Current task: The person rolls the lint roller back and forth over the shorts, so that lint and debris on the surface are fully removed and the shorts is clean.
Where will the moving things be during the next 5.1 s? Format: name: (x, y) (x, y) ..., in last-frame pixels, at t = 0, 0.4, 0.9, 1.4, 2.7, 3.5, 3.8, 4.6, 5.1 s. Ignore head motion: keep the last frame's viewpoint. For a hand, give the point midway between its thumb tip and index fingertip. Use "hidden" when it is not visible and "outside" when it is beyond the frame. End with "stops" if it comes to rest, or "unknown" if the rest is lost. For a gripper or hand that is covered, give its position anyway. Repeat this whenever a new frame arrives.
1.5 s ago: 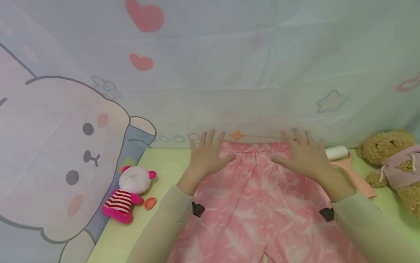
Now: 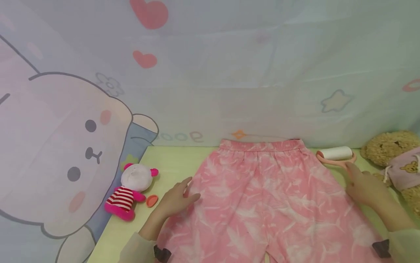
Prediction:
pink-handled lint roller: (343, 162) (344, 162) (341, 159) (308, 162) (211, 206) (200, 213) (205, 214) (231, 220) (248, 223)
left hand: (196, 182) (191, 187) (186, 194) (181, 197) (179, 210) stops
right hand: (339, 170) (340, 166) (336, 164) (306, 166) (217, 203) (205, 210) (210, 211) (237, 217) (254, 221)

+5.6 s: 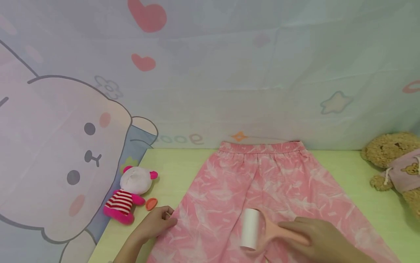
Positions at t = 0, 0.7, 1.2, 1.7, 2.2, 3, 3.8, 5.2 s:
pink-handled lint roller: (271, 230) (283, 233) (266, 227) (248, 223) (227, 220) (201, 217) (207, 191) (236, 192)
right hand: (275, 226) (288, 229) (270, 224) (253, 219) (232, 215) (208, 211) (213, 190) (240, 189)

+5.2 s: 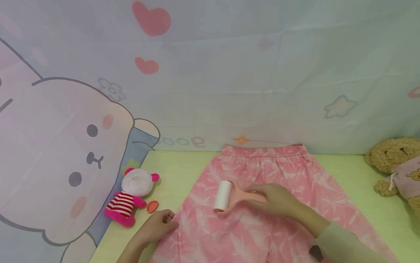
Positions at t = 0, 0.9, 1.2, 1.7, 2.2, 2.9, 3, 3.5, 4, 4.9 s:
pink-handled lint roller: (238, 195) (272, 200) (282, 202) (289, 202) (269, 198) (240, 193) (236, 192) (221, 190) (214, 188) (227, 164)
right hand: (242, 192) (274, 198) (285, 199) (291, 200) (272, 196) (243, 190) (240, 189) (226, 188) (221, 185) (230, 164)

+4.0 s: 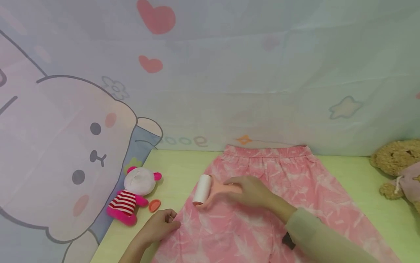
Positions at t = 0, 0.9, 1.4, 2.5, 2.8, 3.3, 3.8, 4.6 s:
pink-handled lint roller: (217, 188) (229, 165) (240, 167) (277, 174) (284, 175) (285, 174) (267, 171) (247, 167)
right hand: (223, 186) (232, 164) (241, 165) (279, 174) (286, 174) (288, 174) (270, 170) (249, 165)

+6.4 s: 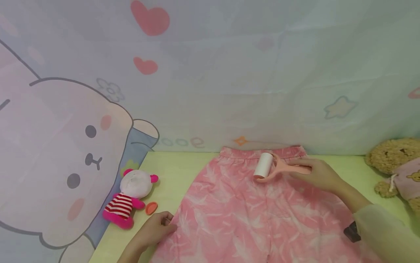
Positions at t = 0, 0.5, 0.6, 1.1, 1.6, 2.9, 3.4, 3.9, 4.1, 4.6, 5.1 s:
pink-handled lint roller: (281, 167) (290, 169) (293, 169) (301, 170) (318, 171) (319, 173) (306, 170) (290, 169) (288, 169) (292, 172) (289, 190)
right hand: (283, 166) (293, 168) (295, 168) (304, 169) (320, 170) (321, 171) (308, 169) (293, 168) (291, 168) (295, 171) (293, 187)

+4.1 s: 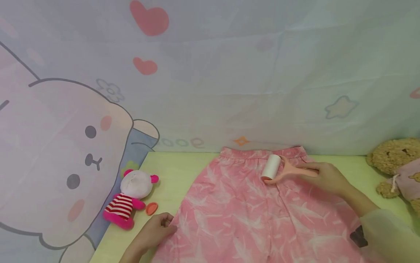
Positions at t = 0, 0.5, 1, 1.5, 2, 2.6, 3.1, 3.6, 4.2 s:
pink-handled lint roller: (288, 169) (292, 172) (289, 190) (289, 194) (305, 193) (327, 193) (349, 194) (361, 197) (333, 195)
right hand: (291, 168) (295, 171) (293, 187) (292, 192) (308, 190) (329, 190) (350, 190) (359, 193) (335, 193)

